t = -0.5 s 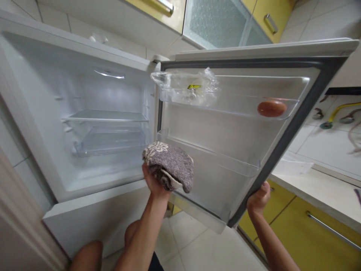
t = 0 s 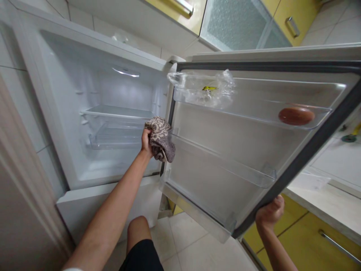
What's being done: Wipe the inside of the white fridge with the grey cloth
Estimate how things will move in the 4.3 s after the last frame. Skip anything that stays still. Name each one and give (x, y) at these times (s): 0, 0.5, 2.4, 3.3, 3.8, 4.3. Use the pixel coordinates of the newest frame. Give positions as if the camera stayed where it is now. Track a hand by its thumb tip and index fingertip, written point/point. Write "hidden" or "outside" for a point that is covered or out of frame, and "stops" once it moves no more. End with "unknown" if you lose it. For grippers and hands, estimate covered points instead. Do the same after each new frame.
grey patterned cloth: hidden (164, 157) (251, 205) hidden hidden (163, 139)
right hand: (281, 197)/(271, 202) (280, 198)/(271, 201) (281, 199)/(268, 195) stops

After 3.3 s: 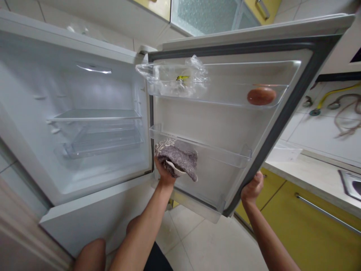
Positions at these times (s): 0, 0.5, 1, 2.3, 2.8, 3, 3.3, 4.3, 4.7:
grey patterned cloth: hidden hidden (140, 137) (227, 132) (251, 137) (243, 139) (229, 137) (185, 131) hidden

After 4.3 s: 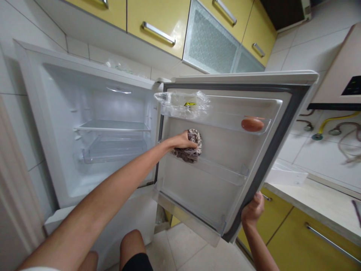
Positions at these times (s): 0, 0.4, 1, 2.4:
grey patterned cloth: (190, 146) hidden hidden (272, 146)

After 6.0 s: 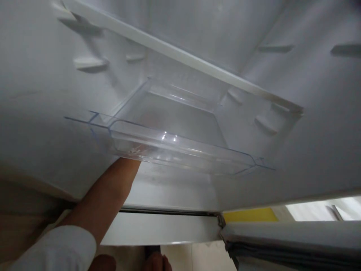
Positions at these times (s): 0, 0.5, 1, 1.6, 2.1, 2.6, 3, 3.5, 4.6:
grey patterned cloth: hidden hidden (193, 172) (188, 202) (135, 188) (121, 183) (127, 185) (127, 186) (131, 195)

